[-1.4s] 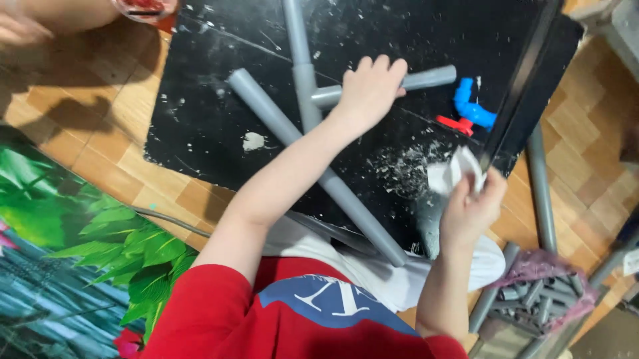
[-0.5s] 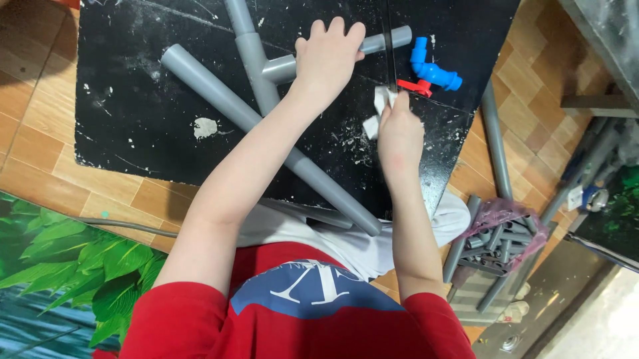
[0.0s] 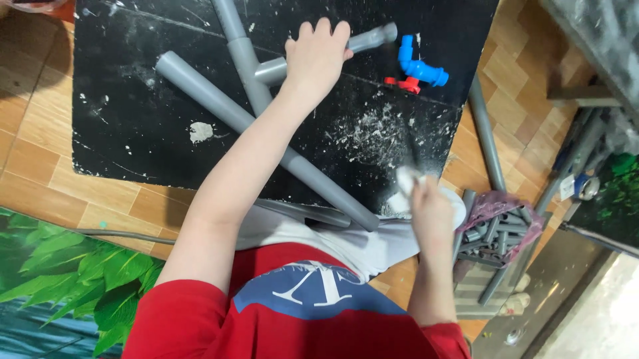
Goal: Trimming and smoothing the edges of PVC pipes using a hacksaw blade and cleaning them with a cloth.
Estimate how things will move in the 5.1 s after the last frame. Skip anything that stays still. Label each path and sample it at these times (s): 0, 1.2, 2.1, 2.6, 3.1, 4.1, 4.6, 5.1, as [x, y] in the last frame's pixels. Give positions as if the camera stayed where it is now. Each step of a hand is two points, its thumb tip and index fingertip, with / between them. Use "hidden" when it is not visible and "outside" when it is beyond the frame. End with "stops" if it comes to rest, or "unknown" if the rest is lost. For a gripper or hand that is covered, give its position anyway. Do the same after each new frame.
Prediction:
hacksaw blade: [405, 115] [382, 90] [375, 62] [425, 82] [372, 41] [403, 86] [374, 41] [376, 65]
white cloth: [402, 189] [381, 173] [372, 128] [401, 171] [370, 94] [400, 175] [372, 89] [376, 126]
right hand: [416, 187]/[419, 185] [389, 168]/[394, 167] [380, 127]/[385, 123] [412, 168]/[410, 168] [380, 89]/[383, 90] [414, 174]/[413, 173] [380, 85]/[384, 84] [384, 124]/[390, 119]

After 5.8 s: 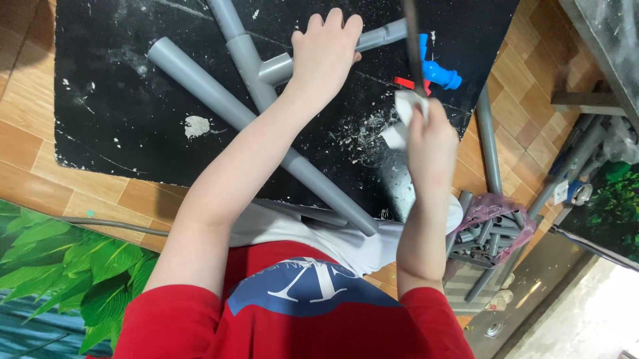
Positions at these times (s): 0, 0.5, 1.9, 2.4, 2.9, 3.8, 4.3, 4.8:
hacksaw blade: [413, 45] [387, 36] [389, 37] [390, 36] [389, 34] [395, 91] [405, 40] [388, 37]
white cloth: [402, 118] [379, 90] [380, 87] [380, 84] [381, 84] [387, 179] [392, 92] [378, 82]
right hand: [418, 116]/[417, 111] [389, 86]/[393, 86] [392, 80]/[394, 84] [391, 80]/[395, 79] [391, 82]/[397, 79] [397, 177]/[402, 177] [402, 90]/[406, 91] [388, 78]/[391, 79]

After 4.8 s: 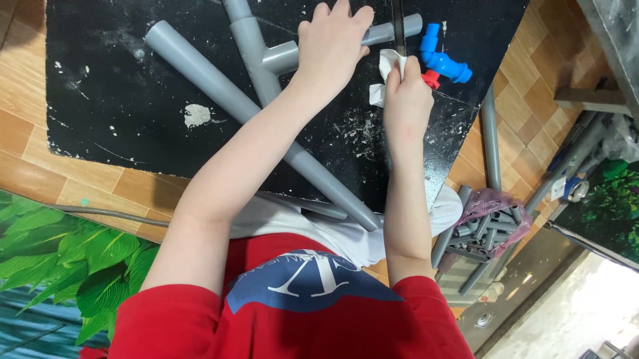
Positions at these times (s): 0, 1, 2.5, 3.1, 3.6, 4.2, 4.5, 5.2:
hacksaw blade: [398, 27] [397, 51] [396, 41] [399, 72] [396, 29] [397, 31] [396, 44] [432, 62]
white cloth: [385, 74] [383, 113] [381, 92] [386, 151] [387, 83] [379, 76] [380, 98] [405, 134]
right hand: [396, 71]/[399, 72] [392, 113]/[397, 106] [390, 91]/[398, 81] [397, 149]/[398, 148] [401, 79]/[403, 76] [391, 72]/[399, 68] [390, 96]/[399, 89] [418, 134]/[418, 128]

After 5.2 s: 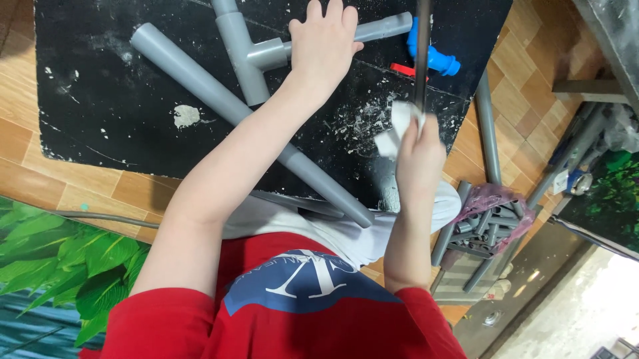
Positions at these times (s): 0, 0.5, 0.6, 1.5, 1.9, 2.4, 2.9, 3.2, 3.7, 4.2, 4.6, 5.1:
hacksaw blade: [422, 53] [390, 26] [390, 27] [393, 74] [411, 34] [388, 24] [389, 34] [391, 72] [399, 51] [409, 27] [389, 28] [387, 21]
white cloth: [398, 127] [376, 82] [375, 82] [381, 165] [396, 110] [375, 82] [374, 96] [377, 161] [447, 71] [394, 84] [385, 88] [379, 82]
left hand: [357, 40]/[342, 18] [357, 39]/[343, 15] [357, 39]/[342, 14] [360, 40]/[343, 18] [357, 39]/[342, 15] [358, 40]/[343, 14] [359, 41]/[342, 15] [360, 37]/[341, 15] [359, 46]/[350, 12] [349, 43]/[353, 17] stops
right hand: [411, 126]/[411, 120] [389, 76]/[393, 78] [388, 78]/[392, 77] [393, 164]/[397, 162] [410, 110]/[412, 103] [389, 75]/[393, 77] [387, 95]/[394, 87] [388, 159]/[393, 155] [461, 85]/[481, 63] [409, 85]/[426, 59] [398, 87]/[407, 66] [393, 87]/[401, 66]

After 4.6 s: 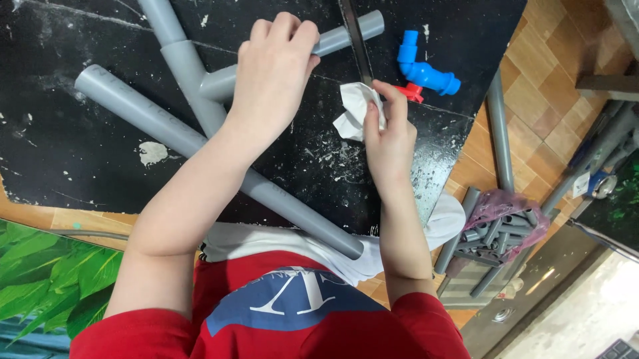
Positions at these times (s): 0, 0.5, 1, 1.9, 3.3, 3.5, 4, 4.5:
hacksaw blade: [355, 40] [353, 31] [355, 36] [354, 32] [361, 53] [365, 59] [359, 53] [357, 37]
white cloth: [355, 110] [349, 102] [350, 111] [346, 99] [357, 130] [360, 143] [352, 137] [350, 109]
right hand: [371, 109]/[379, 84] [365, 108]/[372, 84] [364, 119]/[372, 94] [359, 106]/[368, 81] [372, 138]/[388, 112] [375, 148]/[379, 133] [367, 142]/[370, 131] [362, 121]/[366, 108]

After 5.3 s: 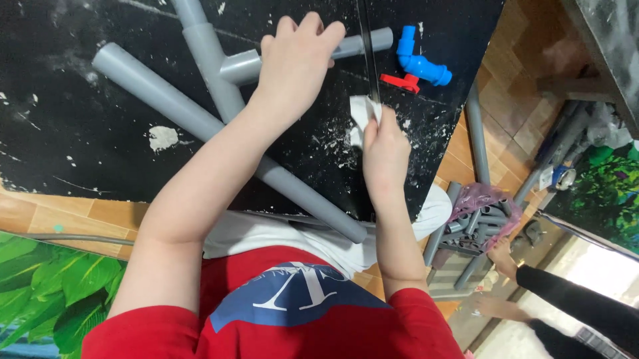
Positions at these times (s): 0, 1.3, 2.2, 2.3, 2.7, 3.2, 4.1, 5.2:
hacksaw blade: [367, 50] [365, 45] [392, 49] [395, 48] [377, 48] [374, 36] [381, 85] [374, 70]
white cloth: [361, 117] [362, 111] [381, 103] [380, 99] [374, 102] [376, 100] [375, 182] [366, 160]
right hand: [374, 125]/[375, 110] [376, 115]/[379, 107] [395, 102]/[407, 85] [395, 105]/[407, 86] [385, 106]/[396, 88] [387, 104]/[395, 98] [387, 189]/[393, 180] [381, 167]/[386, 160]

